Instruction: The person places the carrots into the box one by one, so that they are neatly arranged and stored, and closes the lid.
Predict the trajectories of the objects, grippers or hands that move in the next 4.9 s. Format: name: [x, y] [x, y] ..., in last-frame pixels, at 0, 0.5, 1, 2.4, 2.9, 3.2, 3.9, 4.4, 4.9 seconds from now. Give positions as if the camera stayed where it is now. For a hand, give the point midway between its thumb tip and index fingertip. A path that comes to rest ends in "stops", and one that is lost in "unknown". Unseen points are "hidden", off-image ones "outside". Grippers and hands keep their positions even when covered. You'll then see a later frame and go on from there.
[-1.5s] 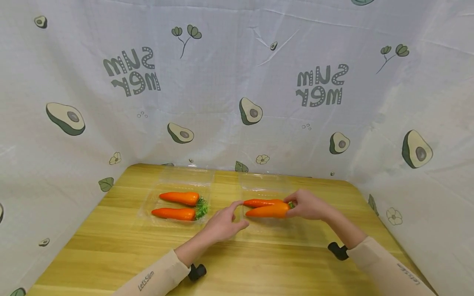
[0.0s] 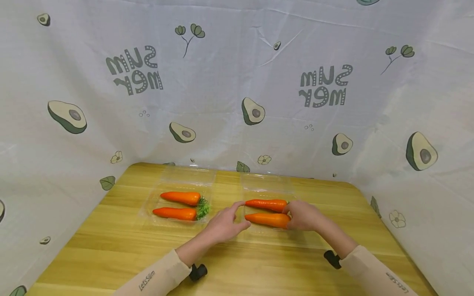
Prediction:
orange toy carrot: [270, 220] [269, 221] [267, 223] [250, 222] stops
left hand: [257, 214] [257, 213] [254, 209] [190, 177] [177, 171] [172, 169] [168, 172] [167, 175] [167, 181]
right hand: [296, 225] [293, 223] [284, 211] [245, 191] [235, 189] [230, 187] [225, 185] [225, 180] [223, 179]

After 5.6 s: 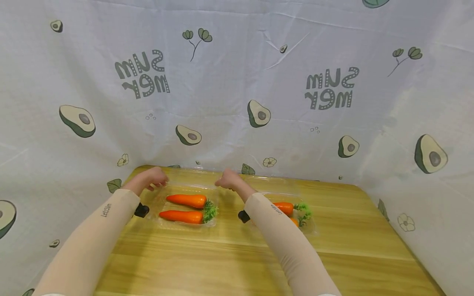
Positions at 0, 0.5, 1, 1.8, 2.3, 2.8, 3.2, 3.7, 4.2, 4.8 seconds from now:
left hand: [174, 183] [174, 178] [174, 177] [170, 164] [164, 160] [161, 163] [156, 167] [153, 174] [151, 183] [151, 192]
right hand: [228, 185] [228, 184] [228, 182] [227, 182] [225, 182] [225, 183] [226, 185] [224, 187] [223, 190] [222, 197]

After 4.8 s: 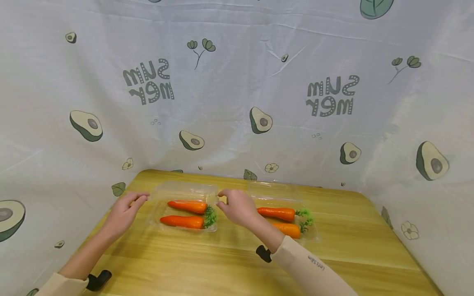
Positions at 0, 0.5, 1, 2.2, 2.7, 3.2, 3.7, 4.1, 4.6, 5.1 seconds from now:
left hand: [154, 196] [156, 204] [158, 210] [159, 225] [160, 227] [161, 228] [160, 228] [160, 228] [160, 227] [157, 222]
right hand: [224, 201] [224, 206] [225, 211] [227, 216] [227, 216] [222, 230] [216, 232] stops

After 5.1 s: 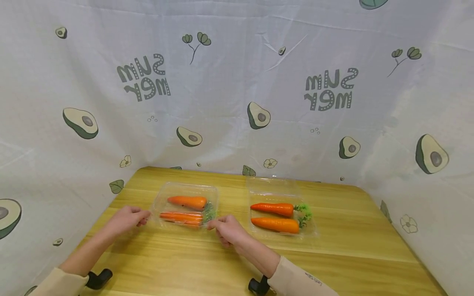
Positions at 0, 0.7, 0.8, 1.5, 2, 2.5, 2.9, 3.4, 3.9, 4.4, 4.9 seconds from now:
left hand: [156, 218] [162, 198] [167, 197] [204, 197] [231, 198] [252, 194] [260, 190] [264, 186] [265, 184] [260, 184] [256, 185]
right hand: [215, 229] [224, 231] [227, 231] [246, 225] [262, 216] [279, 208] [290, 203] [299, 198] [305, 195] stops

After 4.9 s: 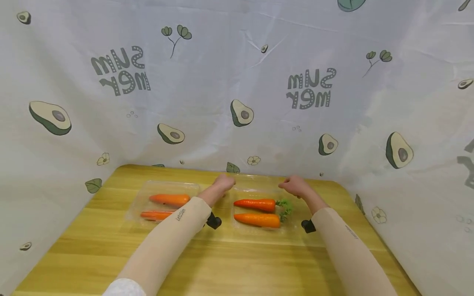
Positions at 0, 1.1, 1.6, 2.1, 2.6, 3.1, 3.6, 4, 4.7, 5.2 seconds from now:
left hand: [239, 182] [239, 182] [239, 182] [240, 180] [238, 176] [242, 171] [244, 171] [244, 173] [244, 179] [245, 187]
right hand: [290, 190] [291, 194] [291, 193] [293, 189] [295, 188] [296, 187] [297, 185] [298, 185] [299, 190] [300, 194]

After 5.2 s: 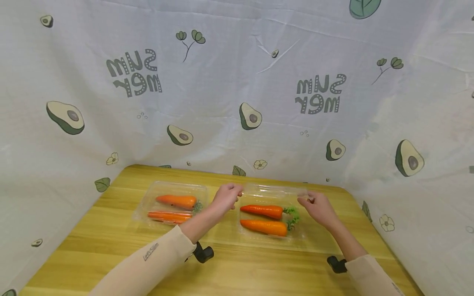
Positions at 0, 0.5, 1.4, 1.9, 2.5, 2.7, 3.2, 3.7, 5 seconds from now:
left hand: [252, 190] [252, 198] [250, 219] [253, 231] [255, 236] [254, 236] [253, 236] stops
right hand: [307, 198] [309, 203] [310, 208] [313, 214] [316, 218] [317, 220] [316, 232] [311, 234] [308, 235]

